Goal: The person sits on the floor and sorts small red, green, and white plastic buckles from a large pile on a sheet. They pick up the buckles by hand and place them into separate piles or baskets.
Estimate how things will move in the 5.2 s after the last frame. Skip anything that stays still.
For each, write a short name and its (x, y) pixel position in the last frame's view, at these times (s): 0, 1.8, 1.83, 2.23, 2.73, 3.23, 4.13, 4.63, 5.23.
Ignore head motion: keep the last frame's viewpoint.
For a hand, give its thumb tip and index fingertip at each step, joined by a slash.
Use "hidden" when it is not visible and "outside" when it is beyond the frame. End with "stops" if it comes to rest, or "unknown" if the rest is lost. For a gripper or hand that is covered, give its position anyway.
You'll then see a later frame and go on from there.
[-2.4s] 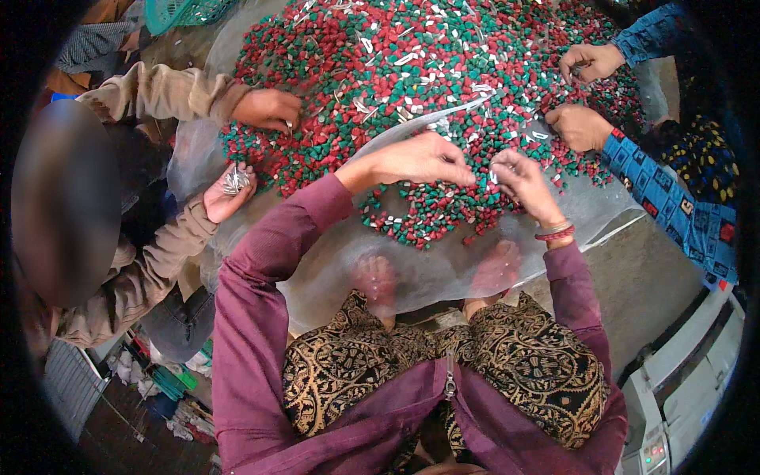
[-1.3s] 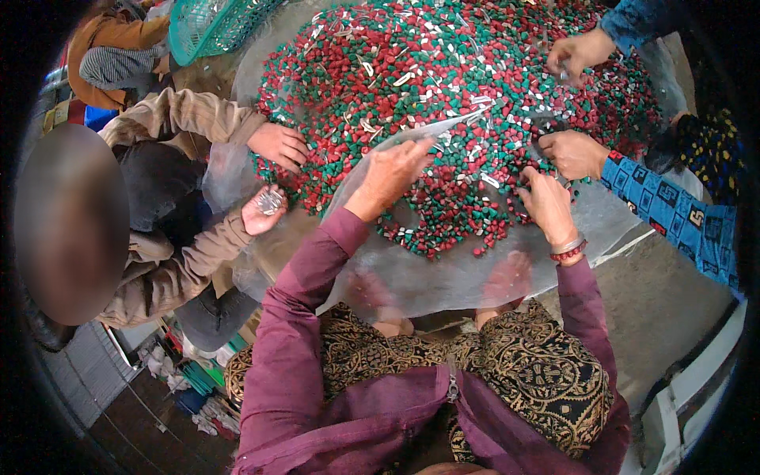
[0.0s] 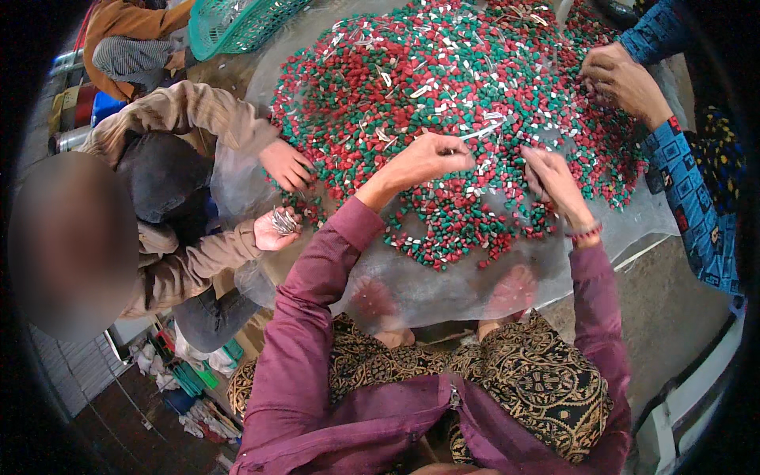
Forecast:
bunch of silver metal clips: hidden (475, 147) (475, 151) hidden hidden hidden (482, 174) (456, 172) (435, 135)
left hand: (461, 164)/(466, 160) (491, 158)/(492, 162) (495, 169)/(495, 169) (457, 172)/(455, 167) (453, 169)/(455, 162) (468, 179)/(469, 175) (473, 191)/(474, 186) (465, 168)/(478, 175) (474, 188)/(473, 179)
right hand: (526, 154)/(527, 169) (499, 213)/(497, 201) (498, 216)/(497, 206) (532, 182)/(528, 170) (553, 179)/(553, 181) (647, 187)/(641, 197) (498, 155)/(501, 147) (517, 185)/(517, 162) (516, 166)/(518, 158)

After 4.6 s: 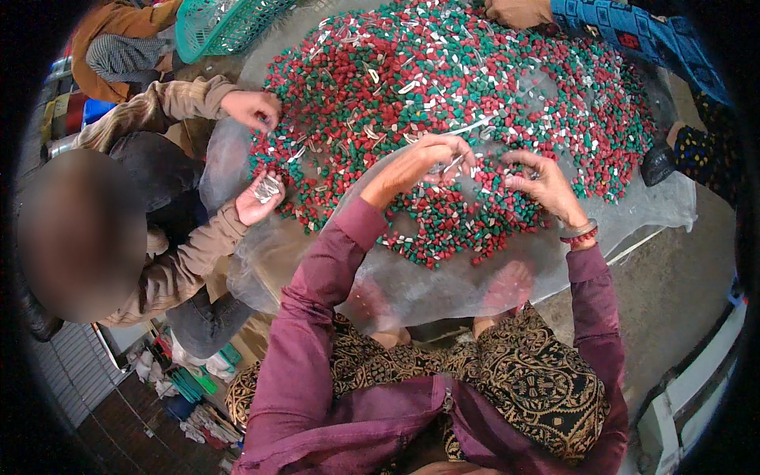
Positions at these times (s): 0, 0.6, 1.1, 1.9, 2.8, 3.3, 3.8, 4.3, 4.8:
bunch of silver metal clips: (444, 167) (420, 130) (395, 94) hidden hidden hidden (444, 157) (436, 154) (425, 151)
bunch of silver metal clips: hidden hidden (517, 137) hidden hidden hidden (544, 183) (521, 177) (537, 176)
left hand: (453, 163)/(467, 169) (464, 183)/(462, 175) (410, 66)/(406, 87) (403, 143)/(407, 132) (436, 186)/(430, 174) (467, 189)/(444, 180) (459, 172)/(453, 164) (462, 174)/(457, 166) (415, 114)/(436, 149)
right hand: (508, 179)/(507, 156) (507, 159)/(509, 152) (510, 109)/(508, 119) (477, 174)/(458, 161) (484, 178)/(494, 165) (490, 160)/(496, 140) (535, 158)/(529, 168) (507, 155)/(502, 166) (520, 170)/(517, 163)

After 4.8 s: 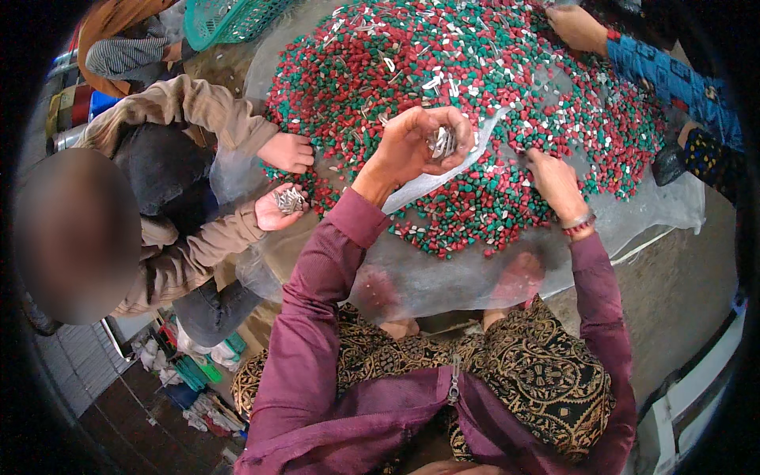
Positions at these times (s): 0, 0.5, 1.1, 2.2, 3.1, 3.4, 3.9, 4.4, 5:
bunch of silver metal clips: (441, 141) (421, 111) (402, 85) (511, 139) hidden hidden hidden hidden hidden
bunch of silver metal clips: (551, 170) (568, 170) (553, 176) (550, 127) hidden hidden hidden hidden hidden
left hand: (431, 103)/(452, 140) (446, 124)/(444, 119) (404, 63)/(416, 70) (490, 108)/(513, 105) outside (440, 111)/(444, 105) (433, 156)/(428, 148) (440, 162)/(432, 159) (430, 158)/(422, 153)
right hand: (532, 164)/(529, 156) (580, 146)/(575, 156) (555, 136)/(552, 161) (583, 102)/(550, 107) (595, 131)/(588, 104) (534, 129)/(524, 114) (483, 119)/(468, 104) (504, 98)/(498, 100) (493, 125)/(485, 114)

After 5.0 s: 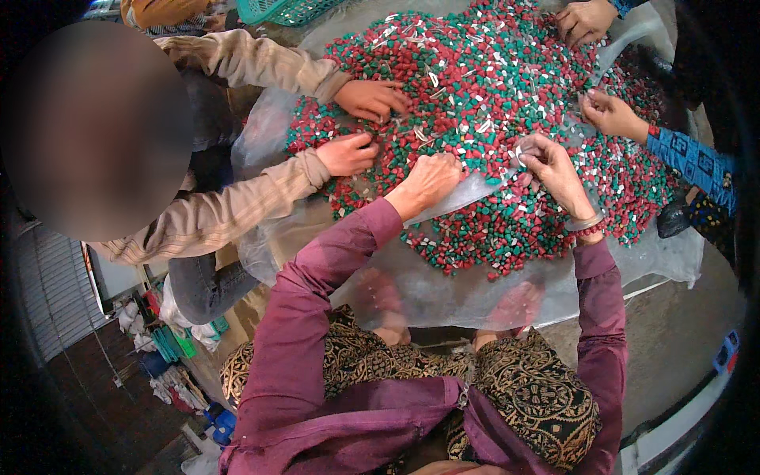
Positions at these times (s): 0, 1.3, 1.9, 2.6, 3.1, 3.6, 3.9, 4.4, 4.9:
bunch of silver metal clips: hidden hidden hidden (462, 148) (434, 134) (407, 122) (391, 115) hidden hidden
bunch of silver metal clips: hidden hidden hidden hidden (536, 195) (562, 173) hidden hidden hidden
left hand: (455, 176)/(449, 169) (456, 164)/(454, 172) (454, 150)/(433, 143) (462, 134)/(477, 160) (492, 165)/(489, 160) (454, 119)/(458, 128) (380, 90)/(386, 105) (455, 177)/(458, 165) (447, 146)/(447, 144)
right hand: (522, 155)/(516, 144) (471, 141)/(470, 123) (523, 191)/(525, 173) (513, 220)/(526, 214) (546, 203)/(543, 205) (557, 154)/(555, 161) (431, 180)/(426, 163) (484, 200)/(485, 193) (483, 171)/(479, 167)

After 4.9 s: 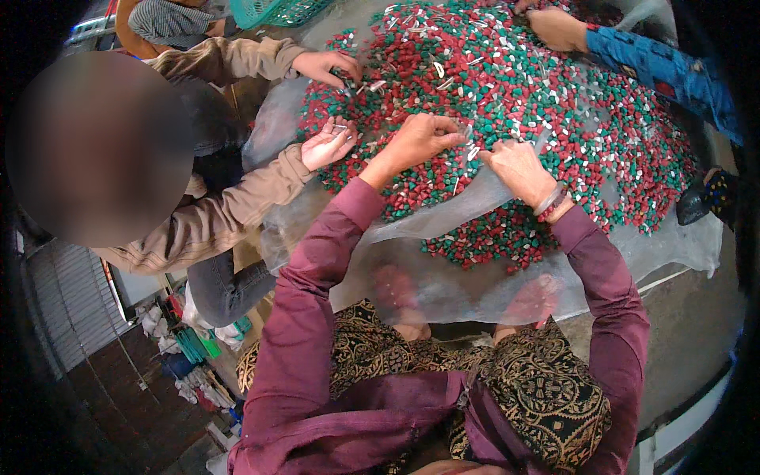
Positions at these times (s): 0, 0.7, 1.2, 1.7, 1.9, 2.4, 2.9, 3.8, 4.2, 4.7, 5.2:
bunch of silver metal clips: hidden hidden hidden (462, 174) (507, 255) (482, 166) hidden hidden (480, 169) hidden hidden
left hand: (458, 138)/(457, 135) (462, 195)/(447, 188) (462, 180)/(450, 173) (469, 164)/(472, 175) (529, 252)/(515, 263) (502, 153)/(501, 167) (538, 158)/(537, 158) (515, 179)/(512, 173) (491, 154)/(491, 170) (522, 98)/(496, 121) (501, 173)/(489, 180)
right hand: (496, 161)/(492, 158) (488, 156)/(484, 151) (505, 139)/(506, 148) (627, 191)/(609, 206) (594, 176)/(586, 198) (581, 178)/(586, 153) (550, 226)/(539, 208) (609, 170)/(609, 158) (546, 188)/(529, 172) (624, 162)/(625, 156) (653, 199)/(662, 185)

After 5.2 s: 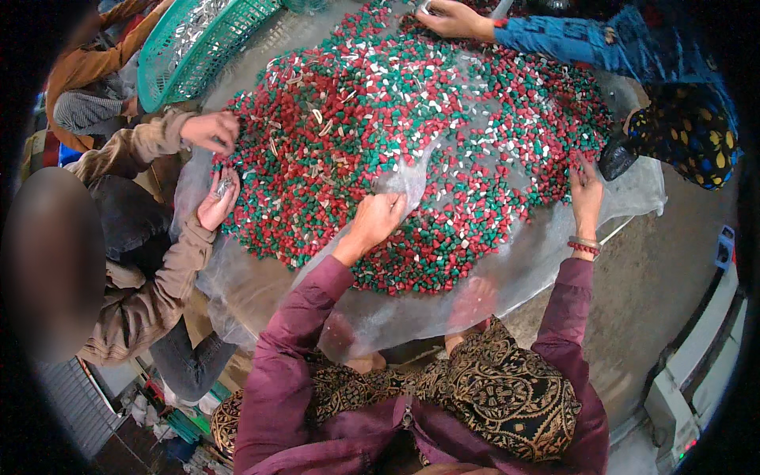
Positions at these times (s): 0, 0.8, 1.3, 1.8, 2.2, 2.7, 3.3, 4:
bunch of silver metal clips: hidden hidden hidden (287, 207) (283, 219) (280, 234) hidden hidden
bunch of silver metal clips: hidden hidden (425, 198) (409, 177) (395, 160) (379, 141) (386, 172) (393, 202)
left hand: (401, 195)/(394, 204) (359, 249)/(344, 255) (336, 186)/(331, 184) (292, 196)/(297, 202) (331, 163)/(319, 159) (287, 218)/(290, 225) (363, 215)/(366, 240) (325, 191)/(326, 191)
right hand: (572, 168)/(579, 151) (392, 182)/(389, 178) (423, 188)/(420, 193) (323, 139)/(330, 135) (377, 151)/(371, 147) (361, 124)/(364, 138) (389, 231)/(378, 225) (377, 182)/(377, 192)

